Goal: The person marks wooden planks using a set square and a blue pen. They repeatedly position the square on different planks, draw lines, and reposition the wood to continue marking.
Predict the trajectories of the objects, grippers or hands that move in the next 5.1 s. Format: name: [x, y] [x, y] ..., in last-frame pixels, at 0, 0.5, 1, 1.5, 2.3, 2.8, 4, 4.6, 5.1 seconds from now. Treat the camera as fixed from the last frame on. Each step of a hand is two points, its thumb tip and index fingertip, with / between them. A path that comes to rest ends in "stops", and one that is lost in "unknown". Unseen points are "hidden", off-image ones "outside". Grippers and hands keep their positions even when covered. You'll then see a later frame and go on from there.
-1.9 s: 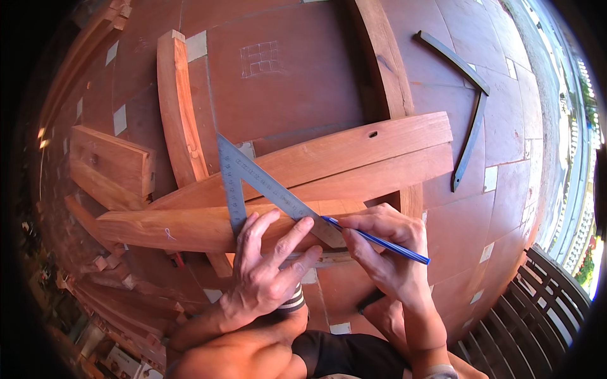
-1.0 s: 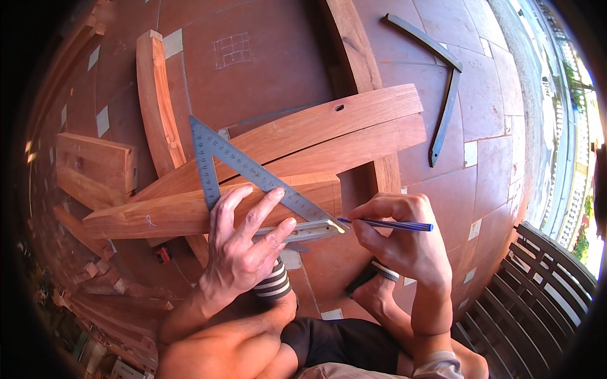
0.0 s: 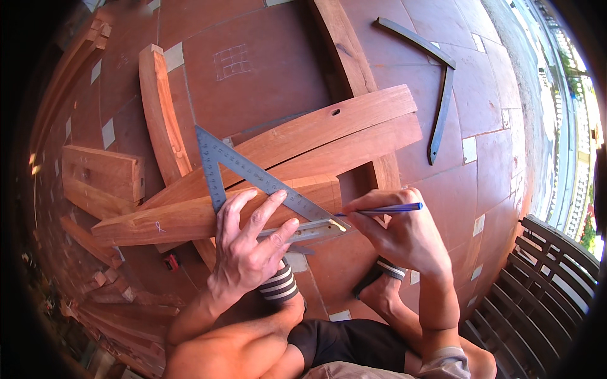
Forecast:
metal triangular set square: [262, 180] [105, 179] [122, 233] [129, 231] [286, 166] [316, 158] [318, 159] stops
blue pen: [381, 209] [255, 203] [239, 178] [218, 136] [384, 169] [388, 172] [411, 177] [390, 139] [389, 135]
wooden plank with chalk marks: [204, 217] [214, 215] [201, 199] [196, 181] [298, 155] stops
left hand: [282, 244]/[291, 226] [63, 249]/[64, 206] [72, 222]/[74, 193] [81, 208]/[85, 188] [268, 115]/[274, 97] [299, 120]/[302, 95] [300, 121]/[305, 95] [303, 121]/[309, 95] [306, 121]/[307, 95]
right hand: [352, 218]/[351, 209] [266, 238]/[243, 205] [247, 195]/[228, 170] [228, 157]/[221, 143] [366, 150]/[379, 124] [370, 154]/[382, 125] [403, 153]/[391, 139] [375, 117]/[373, 108] [374, 112]/[372, 105]

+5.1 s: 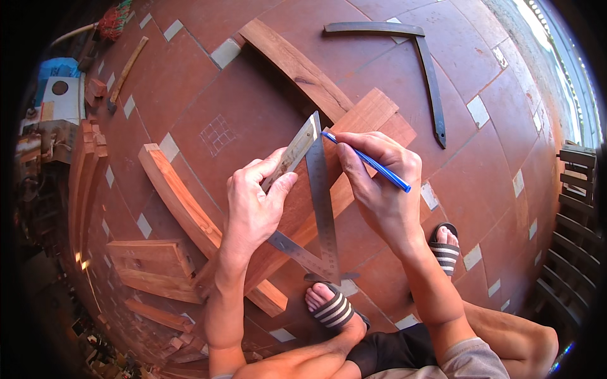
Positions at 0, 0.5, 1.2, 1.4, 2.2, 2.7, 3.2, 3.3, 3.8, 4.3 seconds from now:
metal triangular set square: [322, 199] [321, 200] [322, 200] [321, 202] [476, 16] [491, 45] [455, 52] [447, 50] [375, 90] [277, 290]
blue pen: [368, 161] [374, 213] [367, 168] [371, 213] [577, 103] [560, 130] [526, 120] [522, 119] [467, 129] [343, 257]
wooden plank with chalk marks: [292, 210] [292, 210] [292, 210] [292, 210] [263, 230] [158, 274] [239, 242] [249, 243] [261, 238] [283, 255]
left hand: [292, 174]/[285, 147] [289, 173]/[283, 147] [290, 170]/[285, 142] [289, 170]/[283, 143] [279, 255]/[241, 230] [115, 258]/[128, 239] [178, 281]/[197, 266] [192, 285]/[209, 271] [203, 293]/[236, 298] [309, 341]/[311, 319]
right hand: [343, 146]/[340, 137] [349, 206]/[347, 199] [343, 158]/[340, 150] [348, 204]/[348, 195] [532, 55]/[520, 90] [529, 96]/[517, 115] [488, 89]/[483, 115] [480, 90]/[478, 120] [417, 112]/[430, 139] [306, 284]/[314, 268]

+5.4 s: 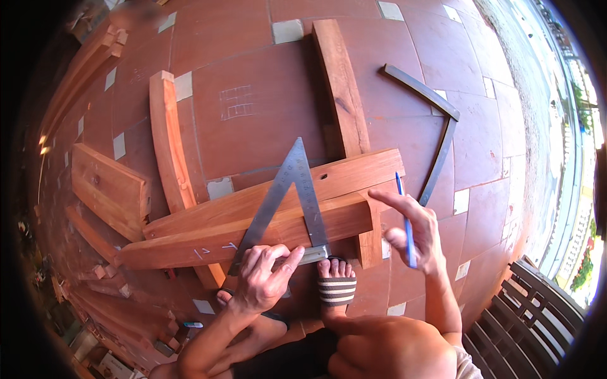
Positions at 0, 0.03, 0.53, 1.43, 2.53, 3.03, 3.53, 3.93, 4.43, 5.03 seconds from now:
metal triangular set square: [267, 208] [270, 207] [283, 200] [279, 203] [281, 203] [282, 202] [280, 195] [278, 194] [300, 191] [302, 191]
blue pen: [406, 223] [415, 224] [383, 247] [372, 245] [374, 243] [374, 241] [382, 242] [378, 262] [403, 244] [402, 239]
left hand: [290, 262]/[303, 248] [291, 261]/[303, 247] [296, 261]/[312, 245] [290, 267]/[308, 248] [293, 263]/[308, 247] [294, 264]/[311, 245] [297, 255]/[310, 239] [297, 255]/[311, 239] [315, 253]/[335, 237] [315, 259]/[338, 239]
right hand: [382, 232]/[380, 195] [393, 230]/[388, 195] [358, 234]/[363, 225] [350, 234]/[352, 226] [352, 231]/[354, 224] [351, 230]/[353, 223] [357, 229]/[359, 230] [354, 251]/[355, 246] [384, 227]/[383, 223] [382, 225]/[382, 221]

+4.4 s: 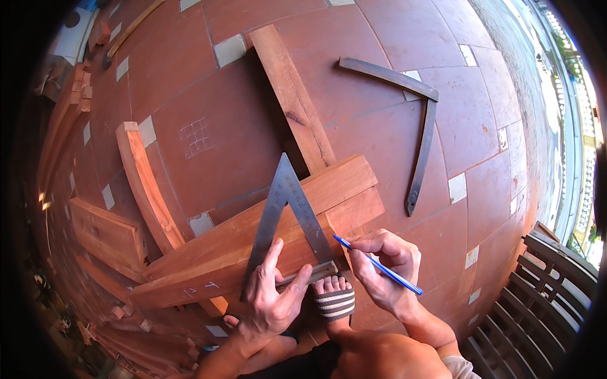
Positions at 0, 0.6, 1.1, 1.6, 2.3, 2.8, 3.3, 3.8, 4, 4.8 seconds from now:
metal triangular set square: [267, 225] [270, 223] [271, 222] [270, 217] [270, 220] [342, 360] [303, 329] [305, 319] [304, 315] [258, 261]
blue pen: [379, 266] [376, 263] [371, 262] [383, 281] [375, 257] [375, 315] [353, 322] [359, 316] [358, 312] [315, 264]
wooden plank with chalk marks: [233, 271] [233, 271] [233, 271] [233, 271] [233, 271] [233, 271] [224, 251] [227, 241] [234, 253] [257, 254]
left hand: [296, 281]/[309, 266] [297, 287]/[312, 268] [299, 288]/[312, 268] [300, 280]/[313, 261] [303, 277]/[311, 259] outside/[309, 368] [203, 279]/[188, 261] [213, 258]/[192, 245] [227, 272]/[203, 261] [239, 222]/[236, 191]
right hand: [355, 251]/[353, 248] [350, 251]/[351, 247] [348, 252]/[348, 245] [358, 268]/[359, 266] [348, 245]/[350, 243] [333, 321]/[350, 305] [319, 319]/[343, 316] [327, 309]/[343, 309] [327, 312]/[342, 306] [305, 252]/[307, 235]

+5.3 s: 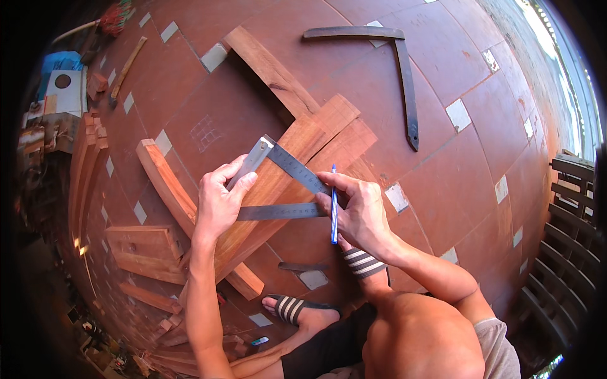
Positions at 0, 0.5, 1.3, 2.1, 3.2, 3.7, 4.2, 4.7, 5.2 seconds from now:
metal triangular set square: [277, 211] [288, 209] [287, 208] [287, 208] [295, 197] [295, 197] [294, 198] [295, 198] [301, 189]
blue pen: [334, 206] [377, 191] [316, 136] [328, 142] [381, 157] [321, 119] [344, 127] [366, 157] [387, 146]
left hand: [253, 174]/[247, 154] [255, 174]/[249, 152] [253, 174]/[250, 151] [252, 175]/[247, 154] [265, 159]/[258, 139] [265, 160]/[257, 140] [264, 160]/[257, 140] [264, 160]/[257, 139] [269, 150]/[263, 130]
right hand: [320, 196]/[322, 175] [354, 172]/[357, 158] [293, 140]/[294, 136] [307, 147]/[306, 142] [362, 155]/[359, 152] [304, 124]/[302, 118] [325, 133]/[322, 128] [349, 158]/[345, 152] [368, 143]/[365, 140]

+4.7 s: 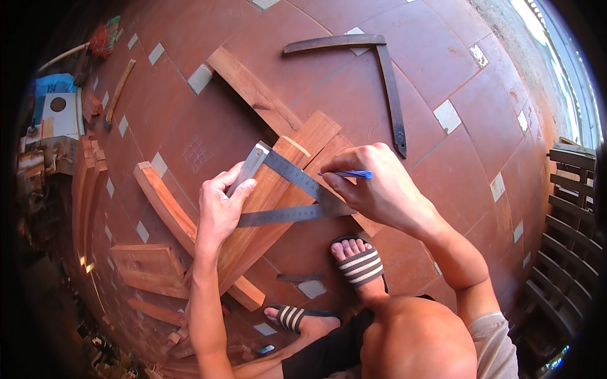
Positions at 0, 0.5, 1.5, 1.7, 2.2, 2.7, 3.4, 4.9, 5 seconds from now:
metal triangular set square: [285, 214] [290, 206] [293, 207] [293, 207] [295, 206] [284, 256] [311, 292] [277, 232] [277, 231]
blue pen: [347, 173] [368, 161] [317, 134] [345, 148] [337, 140] [351, 221] [357, 249] [340, 217] [340, 218]
wooden plank with chalk marks: [254, 204] [254, 204] [254, 204] [254, 204] [254, 204] [254, 204] [256, 228] [257, 219] [257, 219]
left hand: [252, 180]/[245, 160] [256, 171]/[249, 151] [258, 172]/[250, 153] [259, 171]/[251, 153] [259, 172]/[251, 155] [224, 230]/[210, 204] [249, 274]/[213, 252] [248, 199]/[242, 184] [248, 200]/[243, 183]
right hand: [330, 176]/[327, 169] [348, 160]/[346, 156] [299, 138]/[296, 133] [324, 152]/[321, 150] [318, 146]/[315, 143] [326, 213]/[330, 219] [332, 249]/[341, 256] [320, 212]/[319, 203] [319, 213]/[319, 203]

